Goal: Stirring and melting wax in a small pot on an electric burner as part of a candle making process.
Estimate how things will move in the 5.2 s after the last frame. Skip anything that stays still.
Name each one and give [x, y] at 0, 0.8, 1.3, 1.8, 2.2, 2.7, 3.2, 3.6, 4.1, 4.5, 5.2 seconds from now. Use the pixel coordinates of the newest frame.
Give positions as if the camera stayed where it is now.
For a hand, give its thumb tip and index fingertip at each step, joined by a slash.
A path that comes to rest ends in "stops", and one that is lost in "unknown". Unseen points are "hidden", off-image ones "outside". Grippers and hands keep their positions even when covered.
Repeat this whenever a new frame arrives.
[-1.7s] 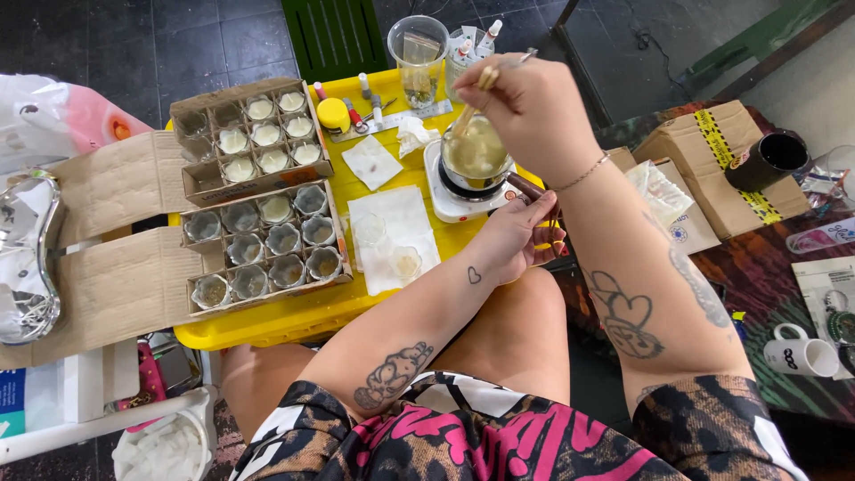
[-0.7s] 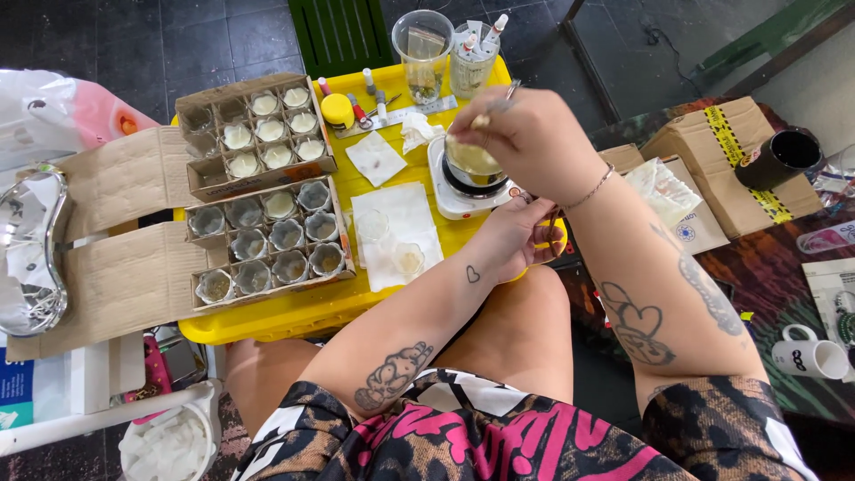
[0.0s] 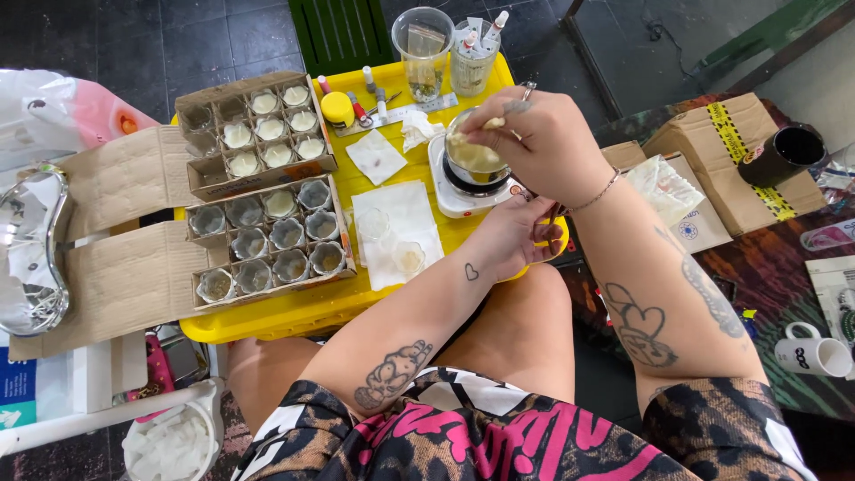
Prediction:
wooden chopsticks: [481, 128] [544, 124] [533, 86] [545, 103] [530, 66] [565, 79] [521, 97] [541, 120] [509, 110] [536, 102] [495, 66]
right hand: [478, 135]/[474, 130] [546, 108]/[548, 105] [541, 63]/[541, 65] [553, 79]/[551, 82] [545, 35]/[543, 36] [579, 43]/[577, 48] [526, 75]/[527, 78] [540, 93]/[546, 94] [514, 86]/[514, 87] [532, 75]/[538, 81] [469, 17]/[489, 42]

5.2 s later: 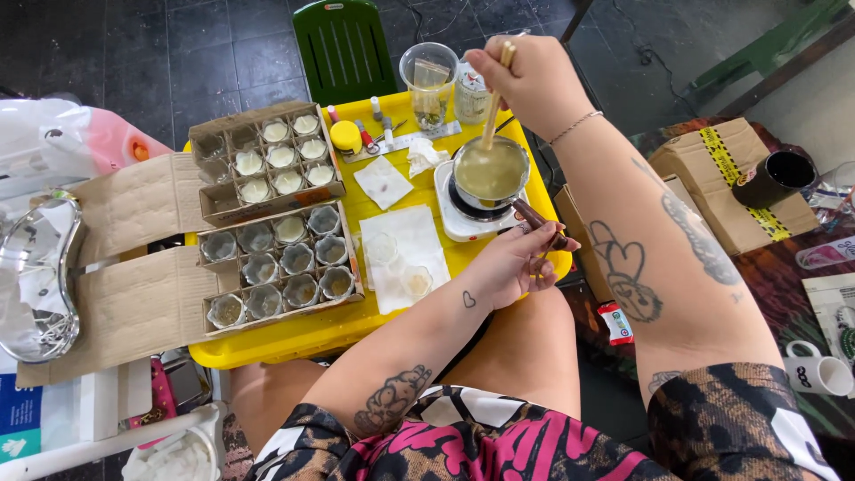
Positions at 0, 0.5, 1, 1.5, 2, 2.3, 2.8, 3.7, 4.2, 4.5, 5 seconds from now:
wooden chopsticks: [496, 100] [505, 126] [537, 132] [526, 156] [539, 177] [543, 173] [536, 126] [558, 85] [537, 91] [534, 85] [507, 105]
small steel pot with brown handle: [490, 175] [492, 174] [491, 169] [489, 164] [492, 165] [491, 154] [485, 151] [483, 163] [470, 176] [480, 177] [479, 173]
left hand: [547, 223]/[555, 231] [548, 221]/[558, 229] [543, 218]/[546, 219] [530, 214]/[541, 214] [529, 213]/[534, 214] [528, 206]/[534, 207] [530, 207]/[528, 207] [530, 223]/[524, 226] [520, 232]/[516, 233] stops
right hand: [471, 56]/[489, 78] [482, 94]/[502, 116] [528, 93]/[540, 114] [531, 167]/[529, 159] [547, 184]/[547, 175] [555, 185]/[552, 174] [536, 123]/[537, 116] [566, 90]/[553, 78] [547, 94]/[535, 86] [543, 81]/[537, 79] [502, 114]/[485, 105]

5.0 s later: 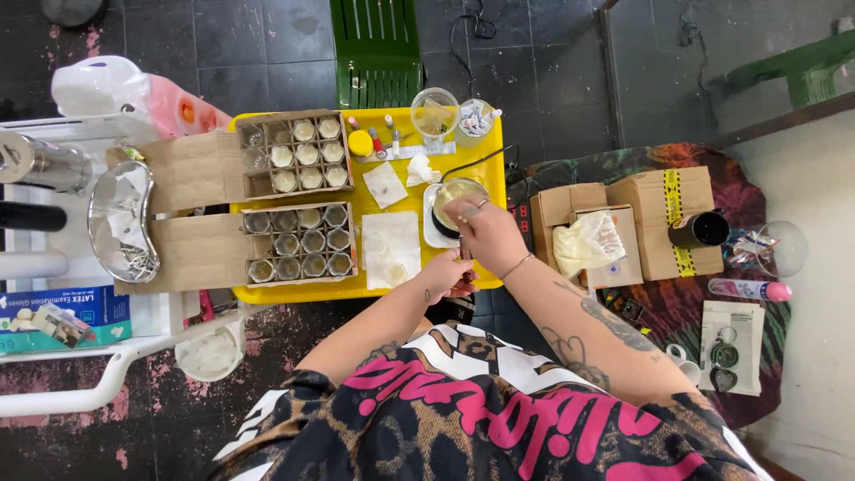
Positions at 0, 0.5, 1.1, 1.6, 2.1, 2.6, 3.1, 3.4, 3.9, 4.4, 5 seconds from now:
wooden chopsticks: [462, 214] [480, 208] [465, 228] [463, 194] [487, 161] [512, 205] [502, 191] [475, 170] [469, 185] [463, 201] [466, 216]
small steel pot with brown handle: [458, 204] [466, 205] [464, 207] [464, 206] [469, 203] [469, 202] [475, 200] [471, 200] [478, 188] [470, 203] [473, 211]
right hand: [458, 219]/[448, 210] [492, 224]/[482, 216] [479, 240]/[467, 232] [464, 200]/[456, 197] [497, 158]/[497, 154] [519, 209]/[520, 205] [507, 190]/[508, 185] [475, 159]/[474, 156] [440, 197]/[425, 192] [478, 223]/[461, 212] [475, 231]/[464, 223]

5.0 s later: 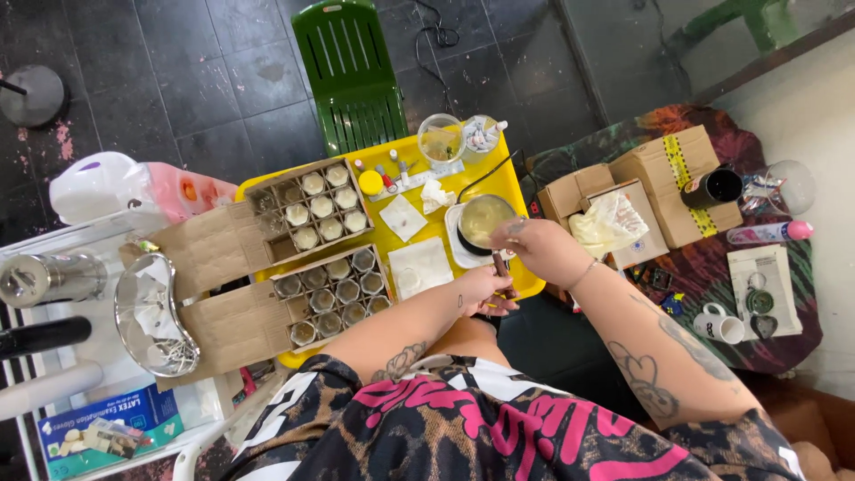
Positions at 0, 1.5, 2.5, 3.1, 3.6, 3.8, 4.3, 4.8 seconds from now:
wooden chopsticks: [496, 235] [510, 258] [508, 241] [504, 245] [498, 242] [518, 227] [529, 228] [512, 249]
left hand: [511, 278]/[511, 280] [490, 264]/[494, 265] stops
right hand: [508, 248]/[495, 242] [517, 259]/[514, 255] [512, 243]/[507, 240] [507, 247]/[502, 244] [499, 245]/[495, 240] [523, 225]/[524, 219] [538, 222]/[539, 220] [518, 250]/[520, 248]

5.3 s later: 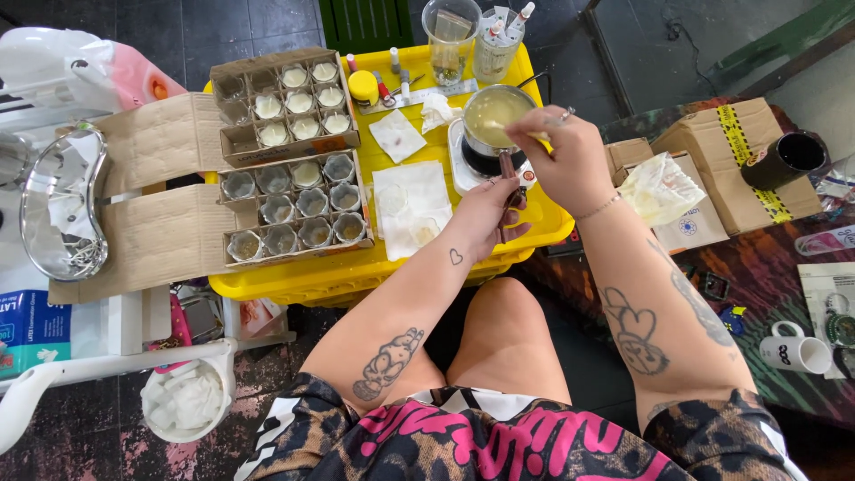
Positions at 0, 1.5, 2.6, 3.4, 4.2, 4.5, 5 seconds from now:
wooden chopsticks: [524, 130] [546, 112] [573, 122] [584, 105] [599, 97] [583, 110] [574, 124]
right hand: [517, 137]/[514, 128] [546, 114]/[545, 106] [589, 100]/[592, 93] [594, 99]/[595, 94] [620, 89]/[621, 78] [597, 109]/[596, 99] [587, 120]/[587, 113]

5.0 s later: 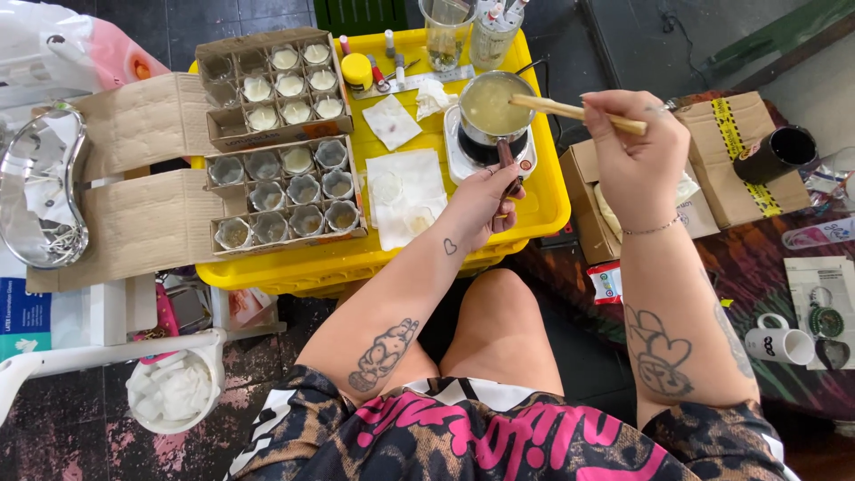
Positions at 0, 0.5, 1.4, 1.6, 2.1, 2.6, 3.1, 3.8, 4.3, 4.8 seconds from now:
wooden chopsticks: [577, 112] [604, 112] [620, 114] [646, 116] [616, 118] [619, 118] [612, 105] [523, 98] [519, 102] [527, 104]
right hand: [590, 109]/[591, 101] [623, 97]/[629, 90] [645, 97]/[651, 90] [678, 98]/[687, 91] [639, 101]/[645, 94] [650, 96]/[661, 91] [633, 89]/[642, 85] [526, 97]/[524, 90] stops

